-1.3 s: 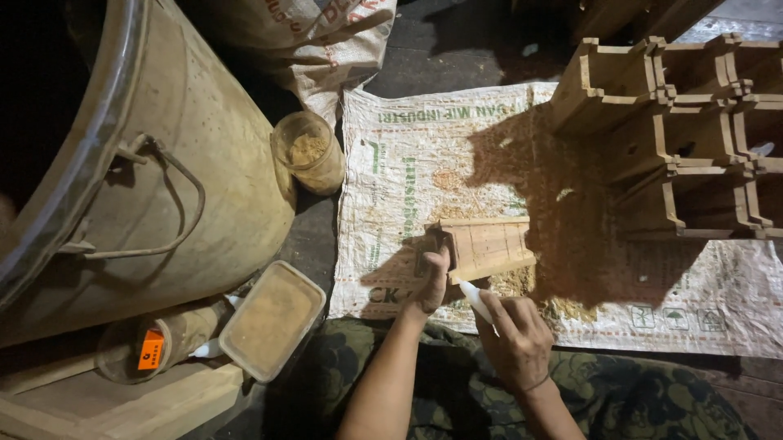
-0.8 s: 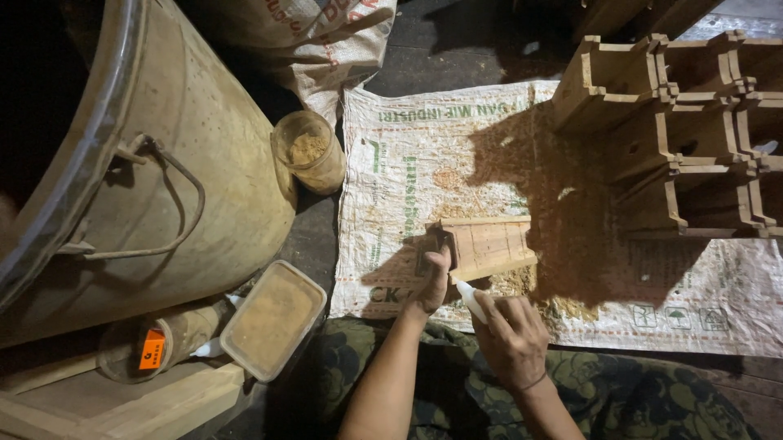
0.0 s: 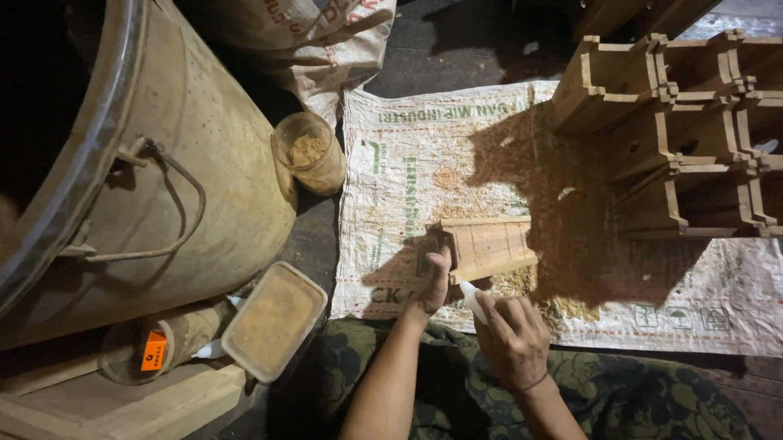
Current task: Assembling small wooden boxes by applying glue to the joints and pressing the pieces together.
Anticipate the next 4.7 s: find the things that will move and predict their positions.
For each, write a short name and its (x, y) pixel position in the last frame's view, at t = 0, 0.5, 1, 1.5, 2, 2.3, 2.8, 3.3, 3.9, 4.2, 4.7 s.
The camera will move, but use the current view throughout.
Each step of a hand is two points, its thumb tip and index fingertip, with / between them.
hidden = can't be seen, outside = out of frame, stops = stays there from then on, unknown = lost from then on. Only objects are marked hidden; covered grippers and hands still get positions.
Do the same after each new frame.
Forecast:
small white glue bottle: (476, 302) (476, 302) (479, 302) (486, 300) (497, 297) (504, 295) (521, 291) (519, 291) (524, 289) (530, 287) (542, 285)
left hand: (427, 250)/(461, 228) (429, 249)/(462, 230) (430, 249)/(466, 227) (431, 250)/(461, 226) (435, 249)/(464, 230) (434, 249)/(467, 227) (431, 251)/(459, 234) (429, 250)/(456, 230) (430, 250)/(447, 234) (429, 247)/(450, 230) (430, 250)/(446, 236)
right hand: (475, 305)/(482, 293) (474, 304)/(484, 296) (477, 304)/(480, 292) (483, 301)/(486, 291) (494, 297)/(498, 291) (500, 296)/(505, 290) (520, 293)/(527, 285) (518, 294)/(524, 283) (520, 291)/(528, 281) (528, 288)/(535, 281) (540, 287)/(549, 279)

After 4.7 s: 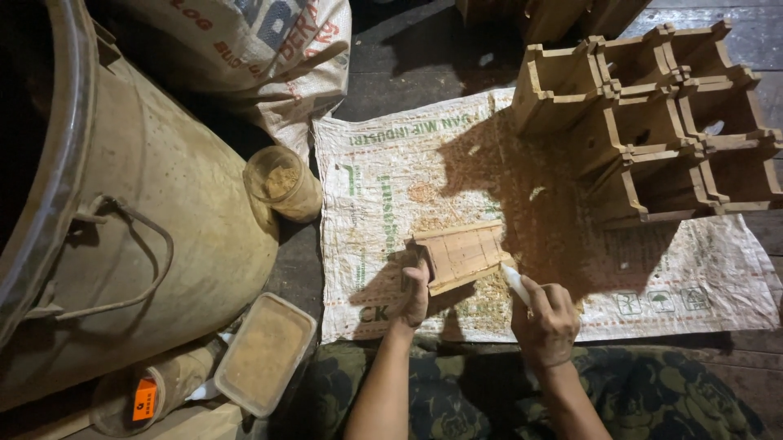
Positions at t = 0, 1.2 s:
small white glue bottle: (517, 285) (544, 285)
right hand: (516, 287)/(523, 279) (542, 291)/(549, 280)

